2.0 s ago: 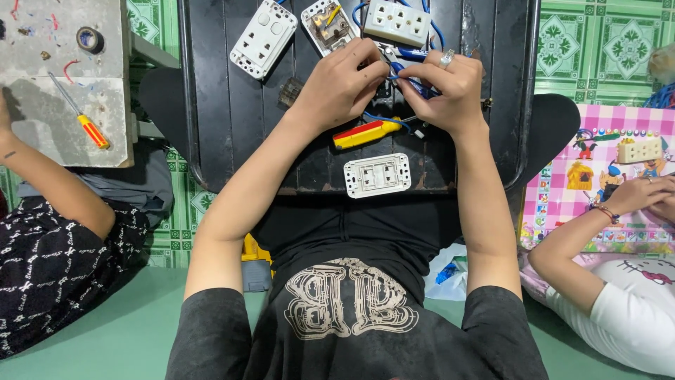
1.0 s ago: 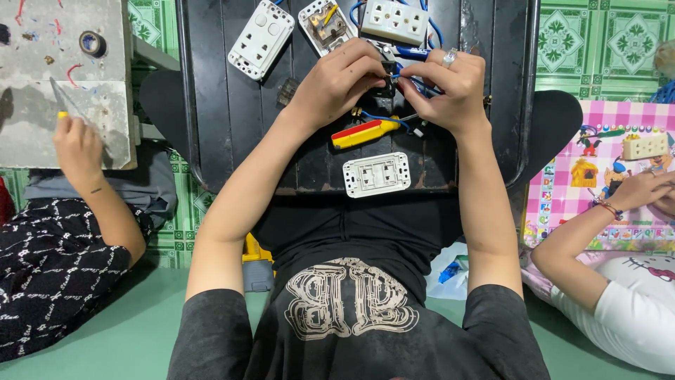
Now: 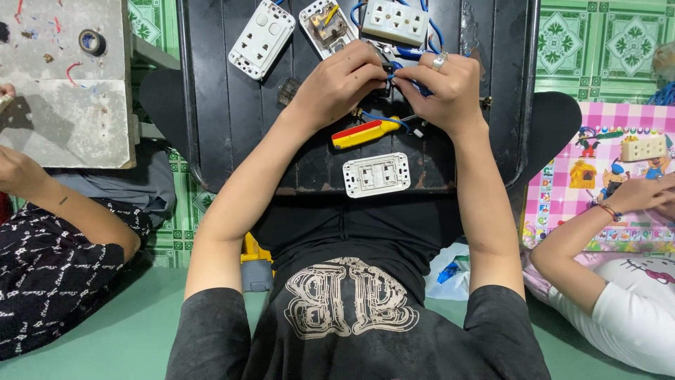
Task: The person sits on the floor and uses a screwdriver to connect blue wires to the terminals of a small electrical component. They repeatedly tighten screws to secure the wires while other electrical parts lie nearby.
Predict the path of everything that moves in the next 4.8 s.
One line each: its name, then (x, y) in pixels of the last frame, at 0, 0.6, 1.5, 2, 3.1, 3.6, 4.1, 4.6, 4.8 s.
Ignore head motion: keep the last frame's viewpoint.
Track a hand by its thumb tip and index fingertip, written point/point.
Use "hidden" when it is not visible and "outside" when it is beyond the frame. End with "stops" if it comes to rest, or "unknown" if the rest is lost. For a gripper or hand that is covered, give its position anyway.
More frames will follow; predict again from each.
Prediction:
yellow and red screwdriver: (374, 130) (374, 130) (374, 130) (374, 130) (374, 130) (374, 130) (374, 130) (380, 133) (431, 94)
small black socket terminal block: (387, 82) (389, 76) (384, 70) (384, 72) (371, 106) stops
short blue wire with brass contact: (399, 76) (398, 73) (398, 67) (399, 68) (400, 109) (399, 108) (398, 108) (392, 107) (390, 106)
left hand: (387, 76)/(380, 73) (387, 73)/(383, 72) (375, 58)/(378, 61) (373, 60)/(372, 67) (373, 92)/(375, 90) (374, 93)/(373, 93) (377, 103)/(374, 95) (360, 96)/(368, 94) (361, 97)/(371, 98)
right hand: (393, 74)/(399, 73) (394, 74)/(395, 76) (397, 70)/(398, 66) (395, 70)/(398, 69) (453, 33)/(448, 37) (447, 39)/(440, 41) (435, 62)/(420, 65) (372, 144)/(367, 126) (428, 115)/(418, 92)

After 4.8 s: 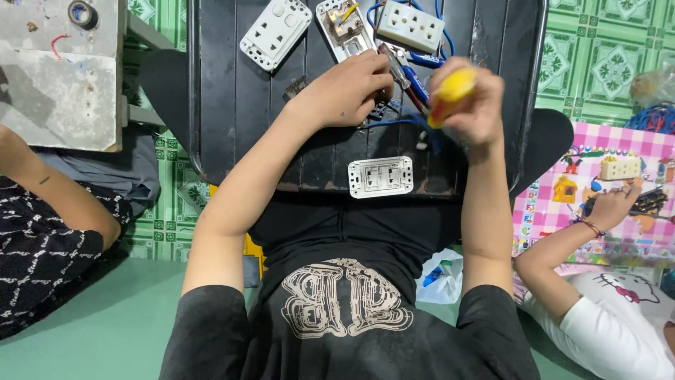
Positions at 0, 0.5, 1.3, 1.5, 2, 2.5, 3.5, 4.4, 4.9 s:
yellow and red screwdriver: (447, 100) (475, 64) (436, 51) (438, 54) (431, 51) (432, 50) (430, 50) (437, 65) (430, 67)
left hand: (372, 97)/(381, 99) (376, 99)/(384, 97) (376, 101)/(384, 95) (376, 101)/(387, 89) (376, 98)/(383, 96) (374, 98)/(380, 97) (382, 98)/(391, 88) (383, 94)/(394, 87) (384, 95)/(380, 98)
right hand: (444, 120)/(434, 97) (484, 78)/(483, 46) (395, 81)/(399, 57) (393, 83)/(402, 65) (387, 81)/(391, 77) (394, 79)/(390, 74) (390, 85)/(395, 62) (408, 83)/(415, 48) (400, 86)/(412, 65)

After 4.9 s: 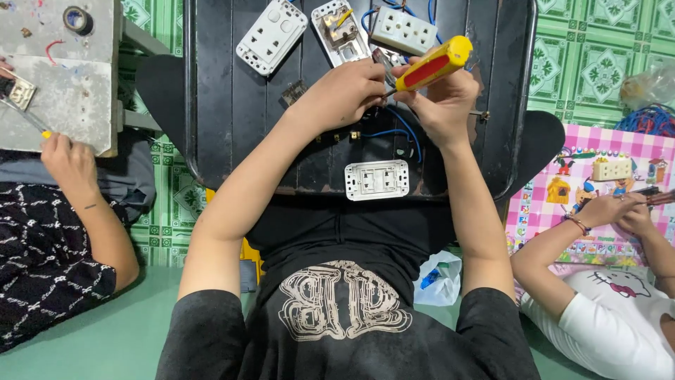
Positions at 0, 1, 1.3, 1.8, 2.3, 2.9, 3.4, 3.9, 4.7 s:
yellow and red screwdriver: (424, 72) (418, 71) (432, 71) (419, 67) (420, 71) (434, 73) (419, 79) (427, 77) (426, 86)
left hand: (379, 99)/(375, 102) (376, 98)/(376, 101) (379, 100)/(383, 98) (371, 114)/(381, 97) (372, 113)/(381, 97) (369, 105)/(383, 97) stops

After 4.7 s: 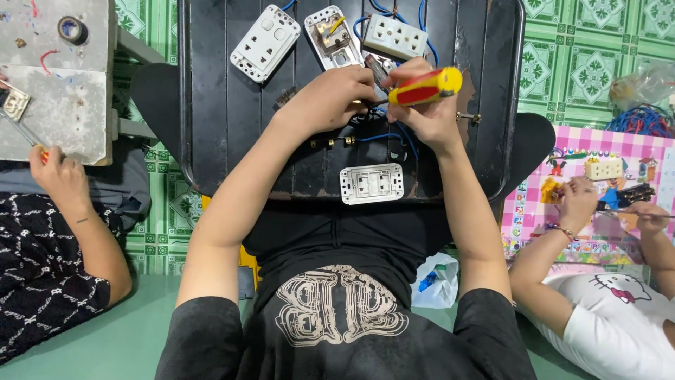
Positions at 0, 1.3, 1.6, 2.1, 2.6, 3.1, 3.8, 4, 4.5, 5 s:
yellow and red screwdriver: (418, 91) (408, 68) (401, 70) (406, 68) (396, 75) (394, 69) (411, 61) (426, 61) (421, 72) (485, 67)
short blue wire with brass contact: (397, 122) (393, 118) (393, 116) (395, 115) (393, 116) (394, 118) (394, 119) (395, 118) (387, 113) (408, 108)
left hand: (363, 110)/(376, 103) (365, 109)/(377, 99) (365, 109)/(376, 101) (366, 110)/(375, 101) (363, 103)/(378, 96) (360, 103)/(375, 95) (363, 106)/(371, 102) (364, 102)/(371, 101) (365, 102)/(374, 101) (376, 104)/(380, 96)
right hand: (391, 105)/(392, 76) (401, 73)/(426, 31) (413, 56)/(420, 43) (424, 46)/(423, 23) (406, 59)/(403, 34) (403, 55)/(403, 26) (381, 60)/(372, 69) (410, 37)/(406, 55) (418, 37)/(406, 53) (515, 23)/(516, 29)

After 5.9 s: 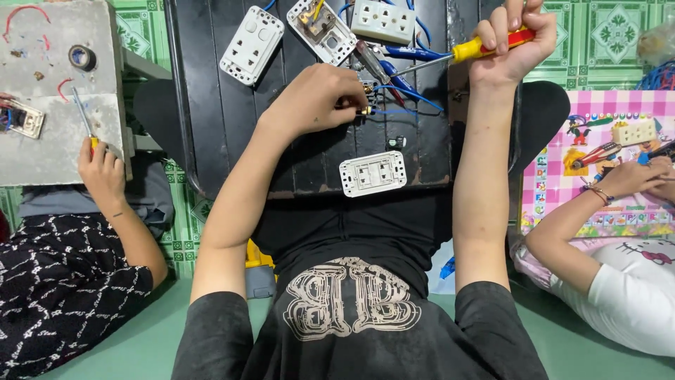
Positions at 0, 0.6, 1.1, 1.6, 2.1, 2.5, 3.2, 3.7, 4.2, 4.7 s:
yellow and red screwdriver: (481, 46) (482, 45) (481, 45) (482, 44) (482, 43) (479, 43) (489, 42) (584, 30) (430, 94) (390, 95)
small black socket terminal block: (368, 95) (368, 95) (368, 95) (369, 94) (370, 93) (370, 94) (360, 95) (357, 96) (346, 97) (346, 97)
short blue wire with brass contact: (406, 91) (406, 91) (406, 91) (405, 89) (405, 88) (405, 90) (404, 90) (401, 90) (386, 88) hidden
blue wire with brass terminal strip: (377, 112) (376, 116) (373, 121) (380, 98) (381, 99) (381, 100) (379, 100) (376, 101) (374, 101) (365, 100)
left hand: (351, 105)/(358, 111) (368, 123)/(354, 120) (360, 116)/(358, 120) (363, 96)/(362, 94) (366, 92)/(360, 97) (365, 94)/(360, 98) (349, 100)/(351, 90) (342, 97)/(341, 94) (330, 88)/(336, 86) (330, 88)/(334, 85)
right hand: (527, 15)/(529, 12) (530, 14)/(527, 18) (529, 14)/(524, 24) (531, 12)/(526, 22) (531, 11)/(524, 22) (528, 10)/(522, 21) (542, 11)/(538, 8) (642, 15)/outside (459, 112)/(459, 88) (408, 124)/(412, 96)

